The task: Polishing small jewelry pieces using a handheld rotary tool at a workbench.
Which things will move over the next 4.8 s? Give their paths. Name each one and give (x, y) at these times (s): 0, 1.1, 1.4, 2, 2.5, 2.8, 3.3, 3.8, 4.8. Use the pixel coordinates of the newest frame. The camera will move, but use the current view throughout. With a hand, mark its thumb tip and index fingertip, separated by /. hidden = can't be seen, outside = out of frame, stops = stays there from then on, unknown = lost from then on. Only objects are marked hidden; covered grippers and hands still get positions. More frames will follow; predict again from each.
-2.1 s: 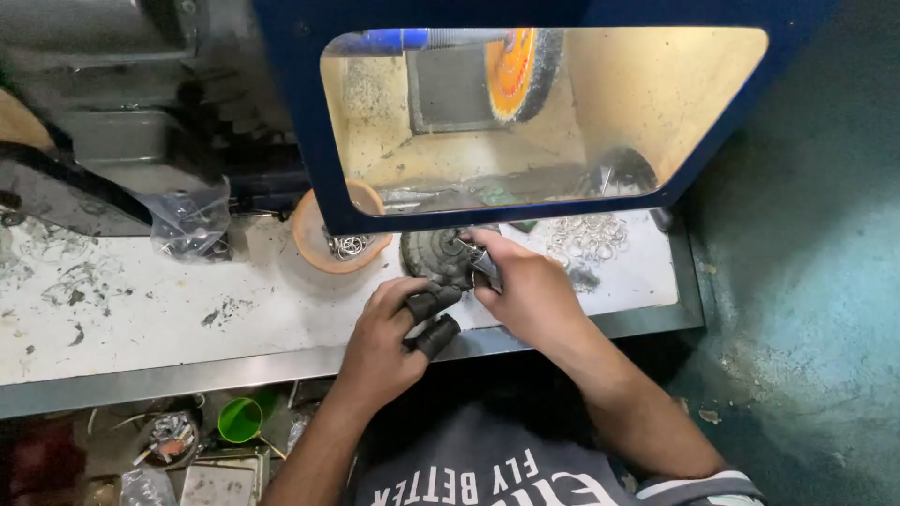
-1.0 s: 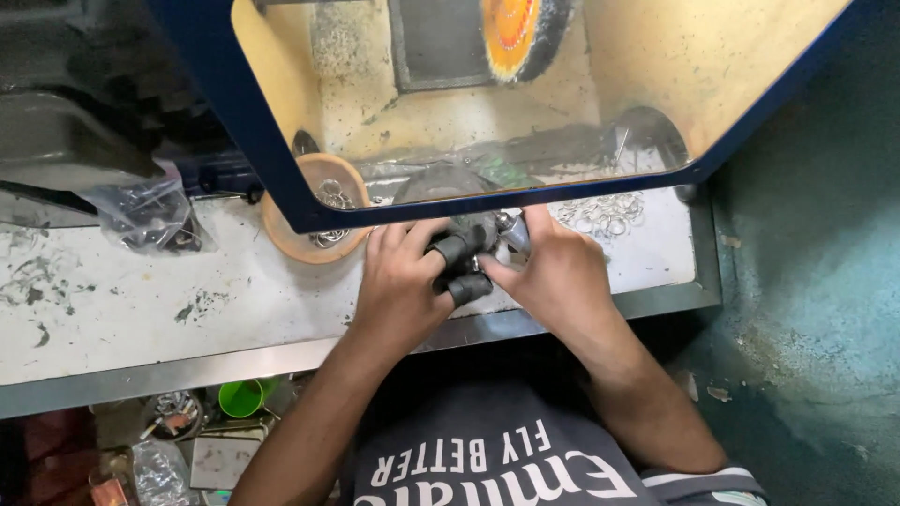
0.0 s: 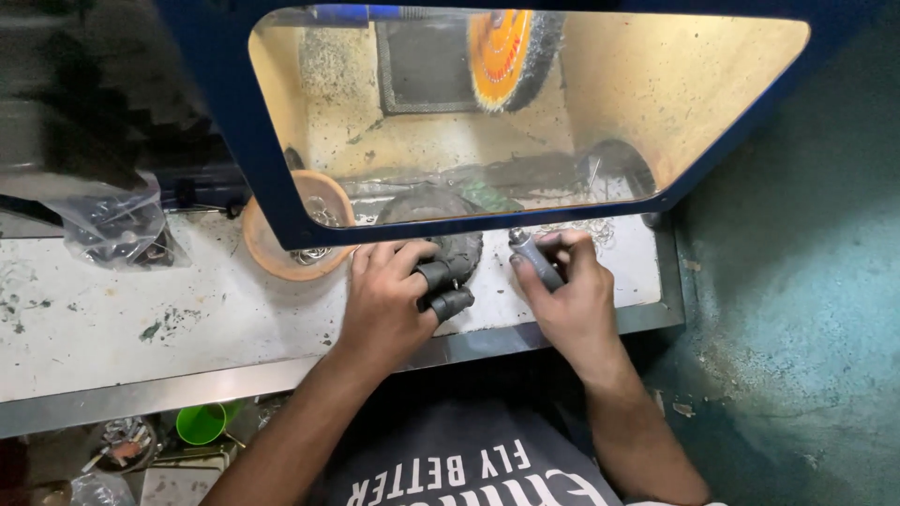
handheld rotary tool: (536, 260) (538, 243) (536, 265) (505, 279) stops
left hand: (462, 296)/(438, 280) (466, 296)/(440, 285) (459, 293)/(443, 284) (438, 289)/(442, 288) (448, 281)/(449, 274) (460, 283)/(450, 277) (464, 287)/(449, 277) (470, 287)/(452, 277) (454, 278)/(450, 274)
right hand: (520, 260)/(549, 247) (521, 247)/(549, 234) (514, 275)/(542, 255) (482, 287)/(498, 267) (479, 290)/(495, 270) (481, 290)/(500, 270) stops

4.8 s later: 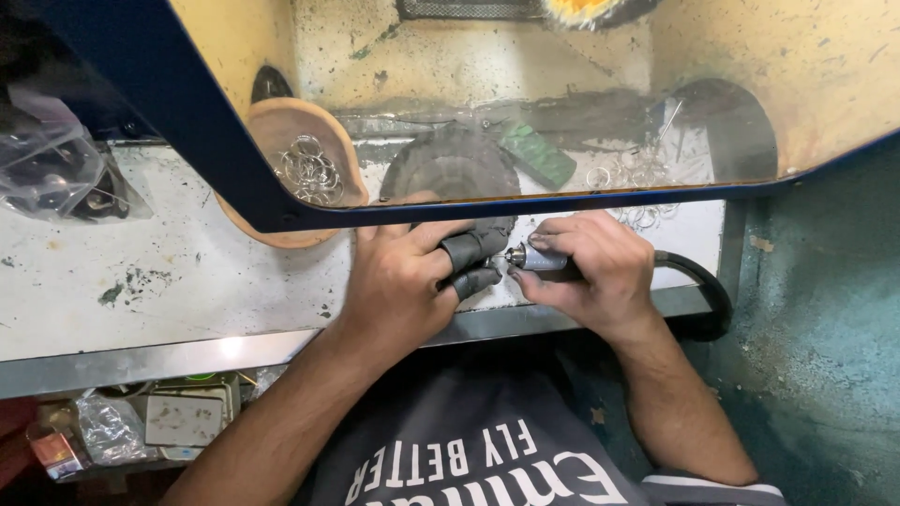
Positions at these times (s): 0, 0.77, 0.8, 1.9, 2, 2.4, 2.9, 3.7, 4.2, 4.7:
handheld rotary tool: (543, 257) (543, 256) (543, 256) (543, 257) (543, 257) (542, 255) (546, 260) (616, 249) (627, 255) (695, 262)
small silver ring: (491, 260) (489, 260) (490, 260) (491, 261) (491, 260) (490, 258) (492, 260) (487, 251) (382, 246) hidden
left hand: (482, 256)/(478, 254) (467, 254)/(477, 254) (467, 254)/(477, 255) (463, 257)/(475, 255) (466, 256)/(479, 252) (470, 253)/(478, 251) (463, 256)/(478, 254) (488, 265)/(461, 249) (393, 263)/(363, 250) (410, 312)/(385, 275)
right hand: (513, 265)/(541, 244) (515, 263)/(538, 242) (515, 262)/(538, 242) (514, 264)/(535, 243) (514, 264)/(534, 241) (512, 261)/(536, 241) (514, 266)/(536, 247) (577, 242)/(625, 236) (587, 251)/(633, 243) (653, 252)/(710, 233)

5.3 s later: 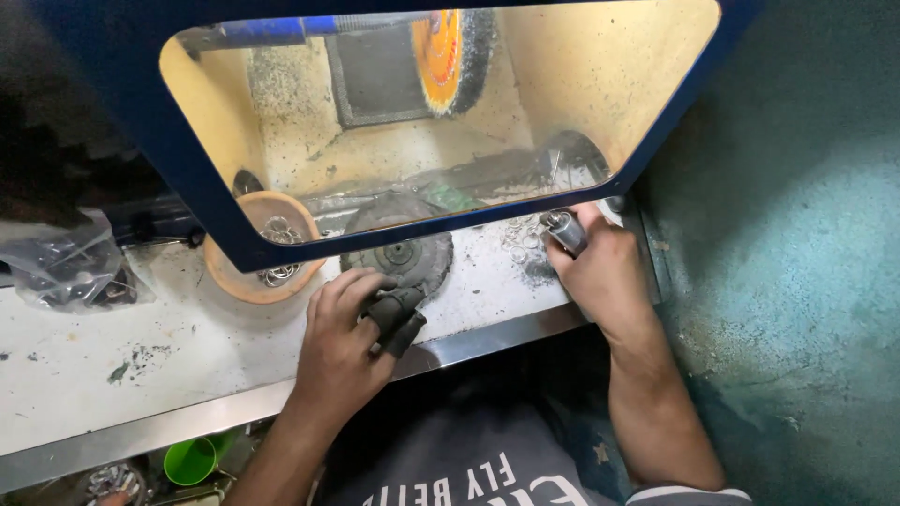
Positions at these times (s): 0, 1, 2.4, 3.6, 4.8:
handheld rotary tool: (568, 233) (437, 267) (512, 243) (476, 281) (476, 283)
left hand: (416, 322)/(404, 298) (399, 330)/(395, 312) (431, 293)/(413, 291) (430, 294)/(416, 286) (436, 298)/(418, 288)
right hand: (548, 240)/(564, 221) (431, 279)/(414, 239) (492, 250)/(509, 228) (458, 289)/(469, 270) (458, 292)/(470, 272)

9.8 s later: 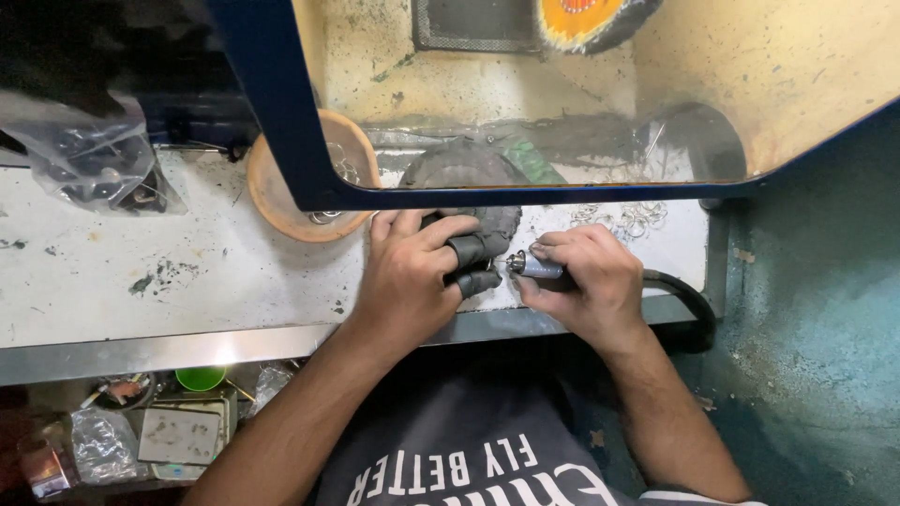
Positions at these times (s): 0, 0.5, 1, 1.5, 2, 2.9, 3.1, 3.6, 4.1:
handheld rotary tool: (543, 266) (596, 267) (602, 275) (609, 285) (622, 290) (601, 293) (605, 291) (605, 287) (602, 285)
left hand: (492, 273)/(473, 259) (485, 275)/(463, 260) (461, 288)/(443, 270) (362, 232)/(308, 188) (421, 334)/(435, 303) (485, 313)/(482, 279) (485, 311)/(482, 276) (482, 303)/(481, 272) (474, 312)/(474, 274)
right hand: (518, 270)/(539, 254) (563, 263)/(604, 257) (576, 268)/(612, 264) (590, 277)/(619, 270) (595, 282)/(624, 277) (582, 286)/(607, 277) (582, 285)/(611, 277) (582, 280)/(608, 272) (589, 279)/(607, 274)

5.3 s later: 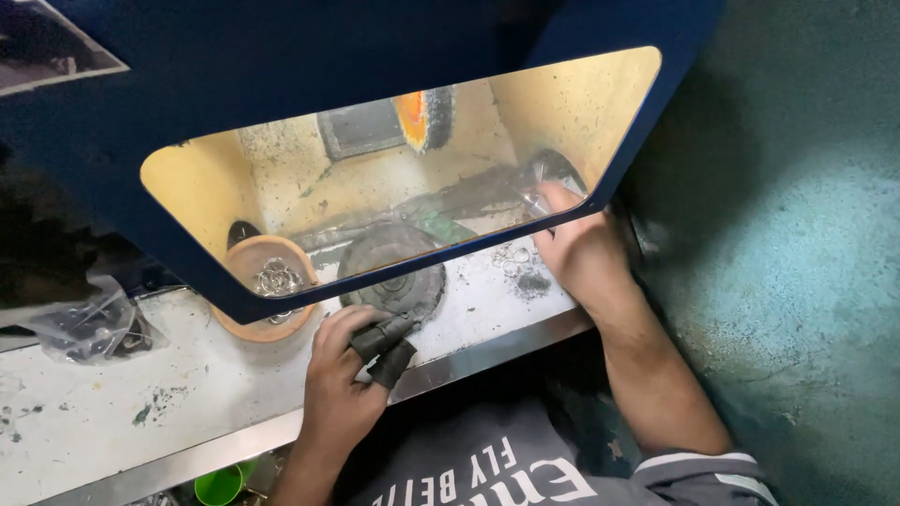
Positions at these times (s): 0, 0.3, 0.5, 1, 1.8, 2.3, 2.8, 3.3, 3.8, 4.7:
handheld rotary tool: (546, 208) (537, 203) (540, 202) (543, 204) (552, 215) (532, 207) (532, 206) (539, 202) (538, 197) (439, 283)
right hand: (547, 215)/(534, 186) (541, 220)/(525, 191) (540, 220)/(529, 185) (541, 218)/(535, 184) (543, 217)/(546, 207) (524, 220)/(525, 204) (523, 223)/(530, 208) (529, 215)/(524, 201) (519, 209)/(520, 206) (428, 307)/(430, 270)

